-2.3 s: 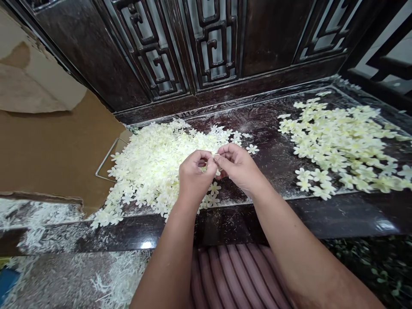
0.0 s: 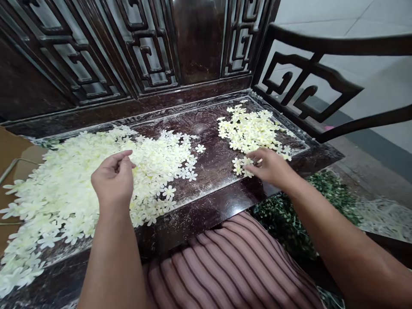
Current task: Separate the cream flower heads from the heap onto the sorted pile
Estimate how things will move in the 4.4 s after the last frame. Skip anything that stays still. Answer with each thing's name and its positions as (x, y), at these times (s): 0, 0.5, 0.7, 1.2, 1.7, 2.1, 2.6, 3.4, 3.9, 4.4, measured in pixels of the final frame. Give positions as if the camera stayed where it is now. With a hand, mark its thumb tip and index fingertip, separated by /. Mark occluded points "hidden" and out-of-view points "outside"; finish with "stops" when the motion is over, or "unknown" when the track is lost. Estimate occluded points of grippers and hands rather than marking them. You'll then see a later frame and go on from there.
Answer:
small stack of cream flower heads: hidden hidden hidden hidden hidden hidden (272, 145) (192, 155) (147, 161) (152, 161)
left hand: (128, 160)/(130, 151) (146, 161)/(149, 153) (148, 162)/(150, 154) (154, 164)/(157, 156) (154, 163)/(156, 156) (156, 163)/(159, 157) (161, 164)/(162, 160) (184, 161)/(183, 151) (153, 161)/(152, 153) (157, 161)/(161, 171)
right hand: (243, 165)/(244, 158) (255, 151)/(253, 145) (261, 149)/(260, 144) (245, 150)/(238, 149) (278, 159)/(277, 158) (283, 147)/(283, 155) (268, 148)/(268, 142) (195, 145)/(200, 153) (145, 164)/(151, 166) (147, 165)/(154, 168)

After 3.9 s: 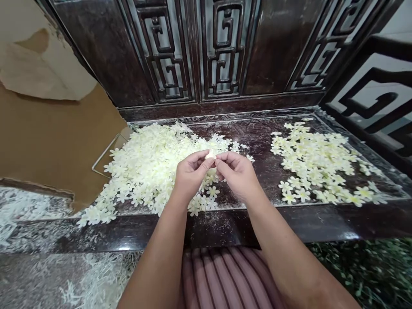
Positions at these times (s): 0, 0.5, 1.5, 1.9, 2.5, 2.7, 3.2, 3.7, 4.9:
left hand: (218, 160)/(213, 152) (219, 161)/(219, 170) (220, 161)/(219, 171) (220, 161)/(221, 167) (214, 161)/(212, 156) (215, 162)/(216, 159) (217, 163)/(217, 159) (218, 168)/(215, 163) (219, 167)/(215, 163)
right hand: (211, 161)/(215, 164) (215, 162)/(216, 166) (217, 162)/(216, 166) (217, 162)/(218, 167) (218, 164)/(217, 166) (219, 165)/(219, 168) (220, 166)/(222, 171) stops

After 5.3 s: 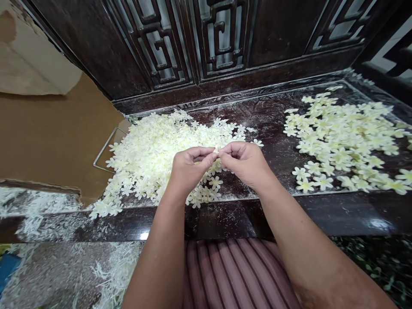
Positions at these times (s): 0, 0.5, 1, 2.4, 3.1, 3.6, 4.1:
left hand: (220, 156)/(216, 151) (216, 156)/(218, 153) (217, 156)/(218, 151) (216, 157)/(220, 156) stops

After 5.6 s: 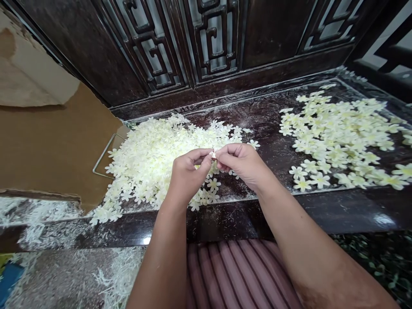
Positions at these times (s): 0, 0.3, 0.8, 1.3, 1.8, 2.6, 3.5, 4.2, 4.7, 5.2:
left hand: (212, 157)/(216, 152) (212, 159)/(218, 153) (213, 159)/(218, 151) (212, 157)/(216, 150) (212, 157)/(217, 156) (204, 154)/(206, 156) (211, 150)/(211, 147) (212, 152)/(211, 151) stops

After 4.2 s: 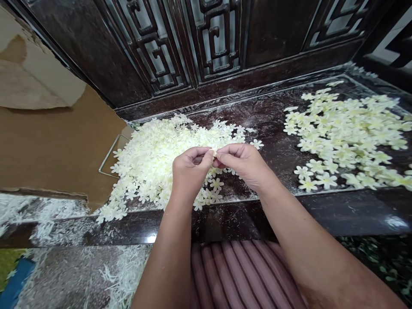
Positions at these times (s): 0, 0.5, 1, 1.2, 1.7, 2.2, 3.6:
left hand: (214, 152)/(214, 151) (214, 152)/(214, 151) (215, 153)/(215, 151) (215, 153)/(215, 149) (219, 156)/(221, 152) (181, 147)/(180, 138) (214, 151)/(213, 152)
right hand: (211, 158)/(214, 159) (212, 157)/(213, 159) (212, 157)/(215, 160) (216, 159)/(218, 162) (221, 157)/(222, 160) (218, 160)/(221, 162) (210, 157)/(216, 158)

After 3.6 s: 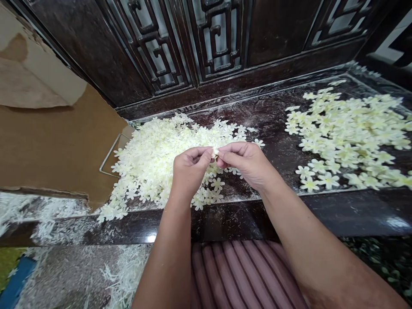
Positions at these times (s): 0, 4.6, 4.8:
small stack of cream flower heads: (215, 153) (252, 140) (240, 137)
left hand: (215, 150)/(215, 151) (253, 141)/(256, 140) (234, 139)/(238, 141)

